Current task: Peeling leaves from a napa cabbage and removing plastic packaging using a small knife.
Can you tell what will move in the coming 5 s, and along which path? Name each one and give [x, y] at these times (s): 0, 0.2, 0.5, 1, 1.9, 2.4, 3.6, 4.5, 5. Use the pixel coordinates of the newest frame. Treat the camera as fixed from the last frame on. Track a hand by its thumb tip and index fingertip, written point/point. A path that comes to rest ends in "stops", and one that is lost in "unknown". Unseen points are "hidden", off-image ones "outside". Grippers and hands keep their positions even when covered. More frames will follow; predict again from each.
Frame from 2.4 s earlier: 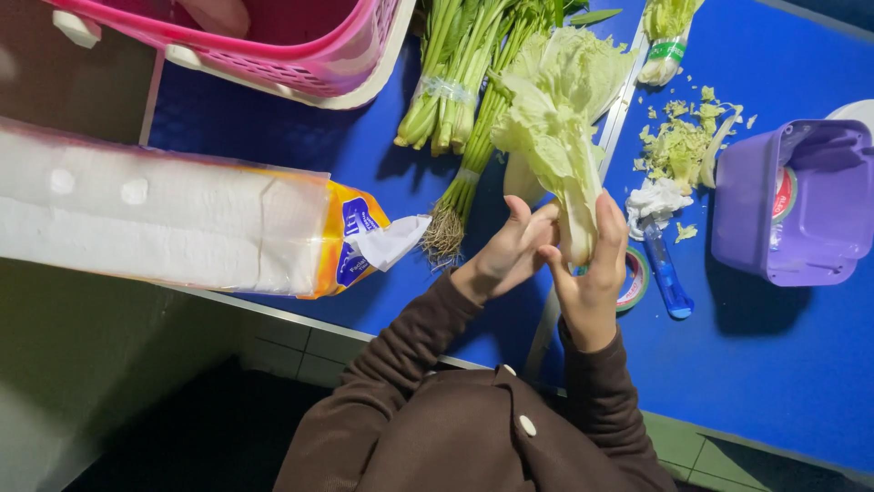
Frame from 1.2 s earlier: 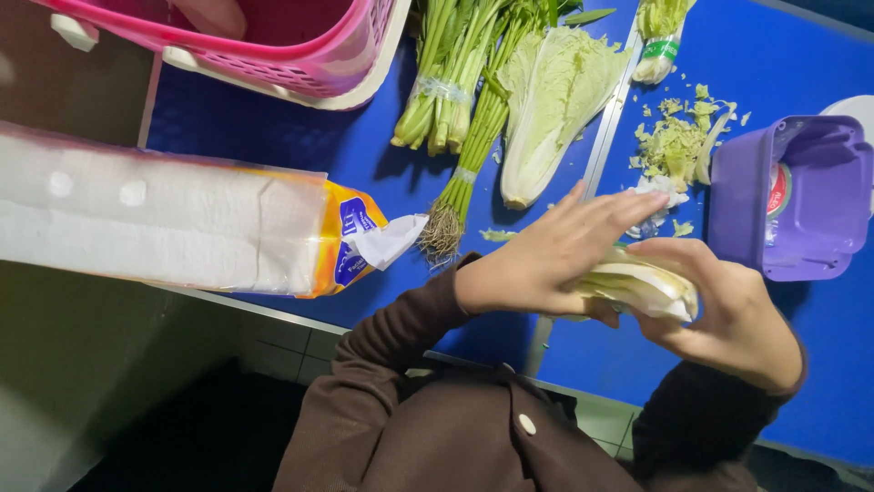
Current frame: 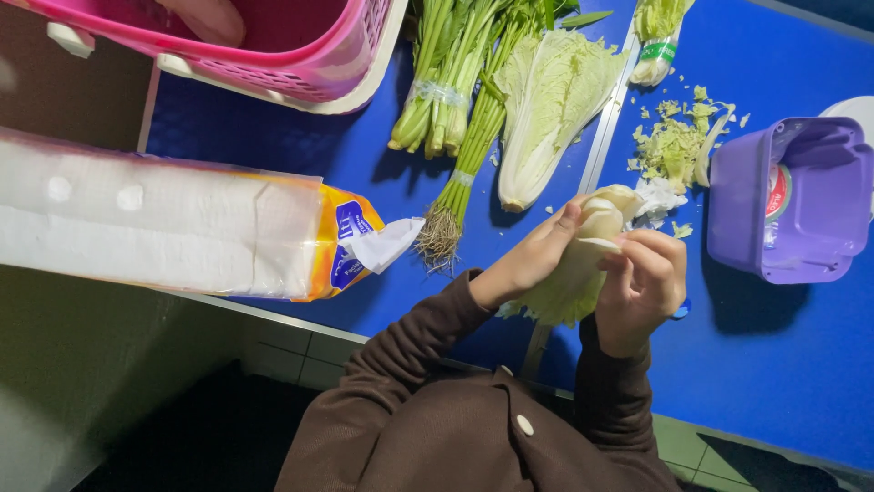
bunch of napa cabbage leaves: [580, 260] [580, 260] [584, 256] [605, 235] [617, 231] [572, 275] [553, 256] [553, 255] [572, 274]
clear plastic strip: hidden hidden hidden [789, 146] [789, 146] [789, 146] [789, 149] [803, 155] [629, 192]
left hand: [578, 208]/[612, 192] [584, 201]/[615, 192] [588, 203]/[611, 190] [613, 262]/[629, 206] [615, 251]/[616, 182] [597, 254]/[602, 196] [565, 212]/[571, 175] [568, 224]/[580, 185] [576, 263]/[614, 226]
right hand: [604, 246]/[618, 236] [612, 232]/[621, 223] [620, 226]/[643, 208] [591, 218]/[608, 204] [593, 242]/[614, 207] [621, 236]/[624, 212] [776, 161]/[770, 149] [808, 148]/[820, 137] [620, 217]/[634, 190]

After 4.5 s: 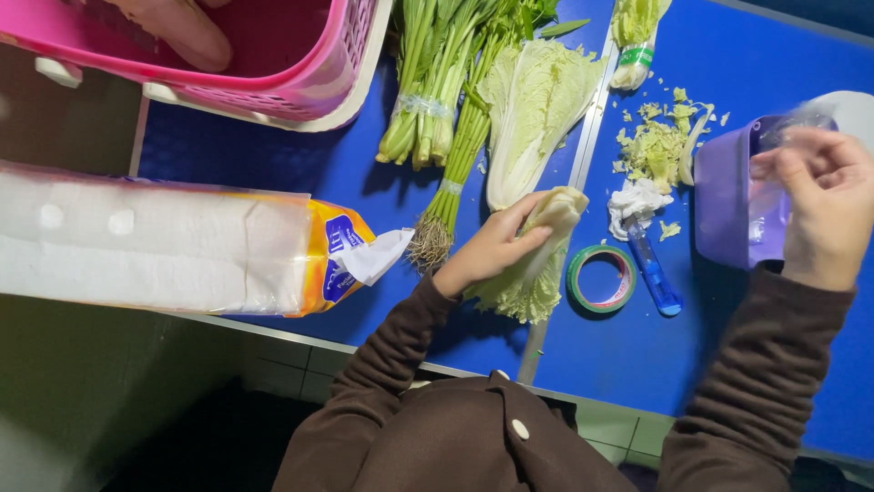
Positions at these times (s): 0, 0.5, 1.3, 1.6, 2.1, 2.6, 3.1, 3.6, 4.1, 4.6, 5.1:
bunch of napa cabbage leaves: [537, 260] [550, 278] [558, 258] [555, 270] [547, 272] [552, 265] [561, 272] [547, 259] stops
clear plastic strip: [774, 153] [604, 197] [588, 185] [593, 214] [590, 206] [620, 225] [634, 224] [611, 213] [572, 198] [572, 208] [547, 208]
left hand: [550, 229]/[561, 190] [554, 268]/[591, 230] [562, 244]/[587, 205] [563, 262]/[596, 230] [564, 260]/[599, 226] [563, 221]/[567, 200] [543, 217]/[571, 174] [607, 243]/[600, 228] [570, 207]/[567, 205] [560, 198]/[557, 177] [502, 159]/[505, 159]
right hand: [778, 147]/[789, 136] [599, 221]/[611, 193] [590, 222]/[612, 177] [614, 235]/[587, 189] [603, 220]/[609, 210] [648, 195]/[666, 195] [658, 203]/[675, 206] [621, 211]/[641, 211] [575, 235]/[600, 197] [576, 237]/[600, 202] [570, 256]/[571, 215]

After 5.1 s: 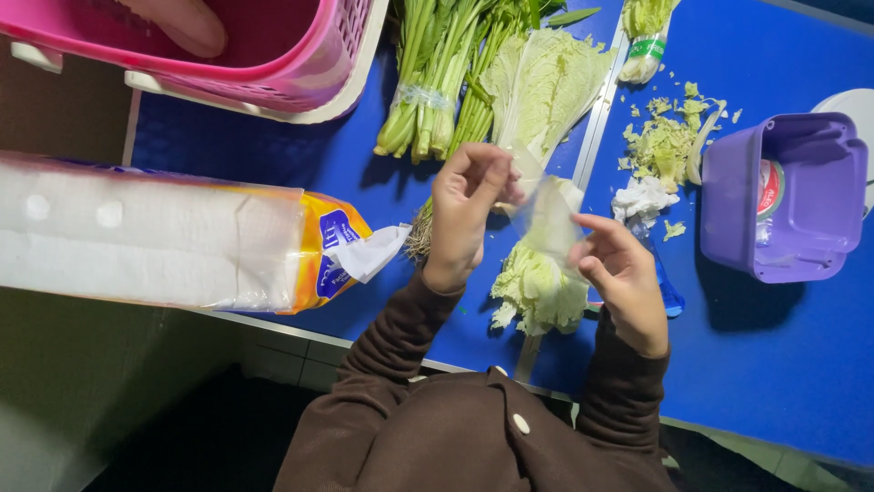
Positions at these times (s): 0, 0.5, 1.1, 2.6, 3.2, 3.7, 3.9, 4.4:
clear plastic strip: [549, 212] [540, 208] [573, 213] [564, 217] stops
left hand: [504, 158]/[507, 158] [472, 153]/[471, 154] [512, 211]/[501, 183] [478, 182]/[480, 185] [480, 186]/[483, 189] stops
right hand: [572, 259]/[575, 216] [623, 232]/[622, 235] [676, 226]/[684, 221] [680, 218]/[704, 203] [686, 209]/[691, 209] [693, 210]/[684, 198] [691, 204]/[676, 213] [702, 200]/[690, 216]

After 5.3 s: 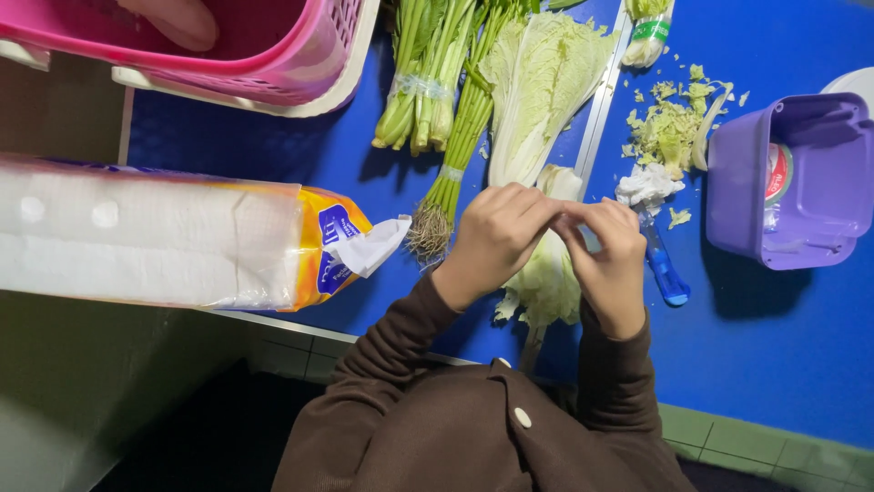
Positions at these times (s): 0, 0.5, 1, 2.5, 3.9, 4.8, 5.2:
clear plastic strip: [561, 216] [557, 214] [553, 202] [612, 120] [570, 184] [552, 186] [569, 196]
left hand: [551, 208]/[557, 208] [554, 206]/[551, 206] [546, 189]/[545, 191] [526, 90]/[528, 101] [558, 178]/[550, 172] [555, 243]/[538, 198] [559, 228]/[534, 191]
right hand: [552, 220]/[558, 207] [559, 216]/[557, 216] [561, 207]/[556, 207] [712, 130]/[715, 128] [572, 198]/[579, 207] [559, 188]/[569, 192] [573, 192]/[579, 194]

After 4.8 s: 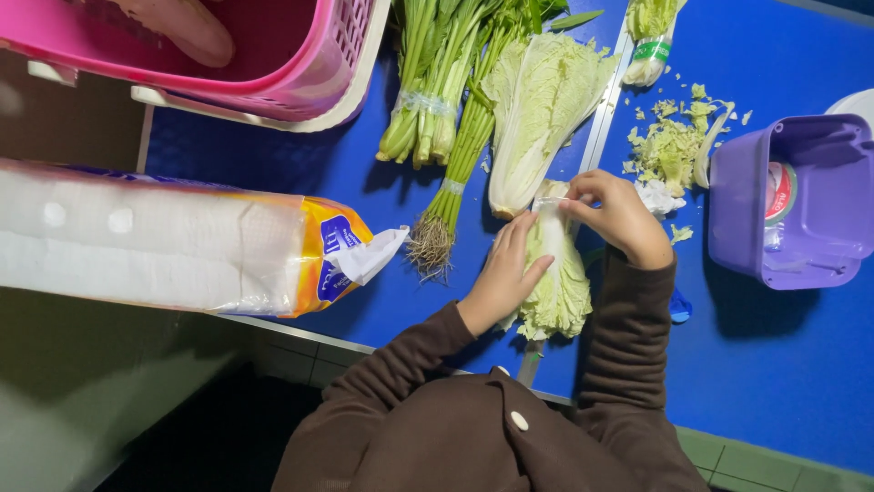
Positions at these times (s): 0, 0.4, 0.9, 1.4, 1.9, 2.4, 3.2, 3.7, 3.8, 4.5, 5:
bunch of napa cabbage leaves: [556, 265] [558, 266] [563, 266] [596, 210] [625, 183] [624, 162] [596, 153] [604, 161] [606, 160] [607, 157] [584, 143]
clear plastic strip: [552, 201] [568, 211] [570, 212] [615, 210] [623, 203] [571, 242] [592, 204] [623, 179] [626, 179] [624, 175] [611, 178]
left hand: [553, 257]/[537, 213] [557, 242]/[534, 206] [578, 246]/[554, 198] [603, 220]/[607, 178] [588, 210]/[639, 149] [625, 228]/[609, 120] [608, 174]/[612, 117] [599, 186]/[604, 117] [606, 177]/[606, 119] [603, 163]/[642, 127] [564, 166]/[583, 95]
right hand: [559, 203]/[568, 206] [572, 207]/[578, 209] [578, 208]/[581, 212] [626, 203]/[630, 209] [646, 196]/[656, 199] [591, 240]/[594, 236] [602, 201]/[608, 198] [619, 185]/[635, 170] [623, 181]/[662, 157] [608, 179]/[665, 146] [615, 184]/[636, 161]

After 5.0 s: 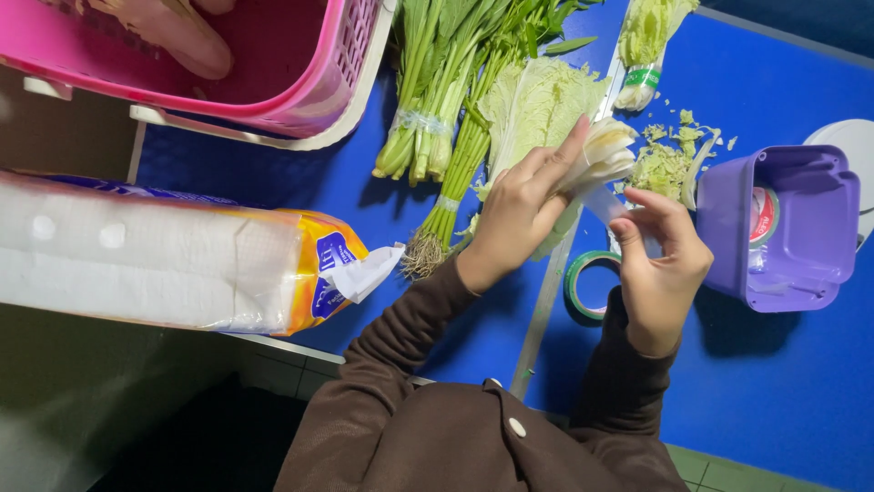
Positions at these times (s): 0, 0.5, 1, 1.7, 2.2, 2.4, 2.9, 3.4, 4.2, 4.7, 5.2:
bunch of napa cabbage leaves: [580, 174] [583, 228] [585, 259] [592, 250] [575, 240] [573, 239] [569, 230] [559, 213] [594, 244] [673, 113] [556, 130]
clear plastic strip: [605, 205] [628, 217] [648, 237] [642, 239] [632, 226] [649, 221] [660, 201] [802, 190] stops
left hand: [560, 191]/[580, 126] [591, 213]/[606, 148] [605, 246]/[638, 190] [603, 228]/[643, 194] [584, 203]/[616, 158] [597, 231]/[609, 163] [580, 235]/[596, 157] [577, 201]/[573, 127] [564, 255]/[621, 163] [614, 229]/[601, 165] [598, 181]/[560, 203]
right hand: [610, 212]/[630, 192] [644, 207]/[643, 216] [648, 217]/[646, 217] [636, 217]/[637, 206] [645, 216]/[643, 216] [676, 205]/[680, 207] [746, 195]/[758, 196] [837, 249]/[856, 238] [581, 261]/[607, 196] [717, 189]/[711, 197] [605, 183]/[613, 164]

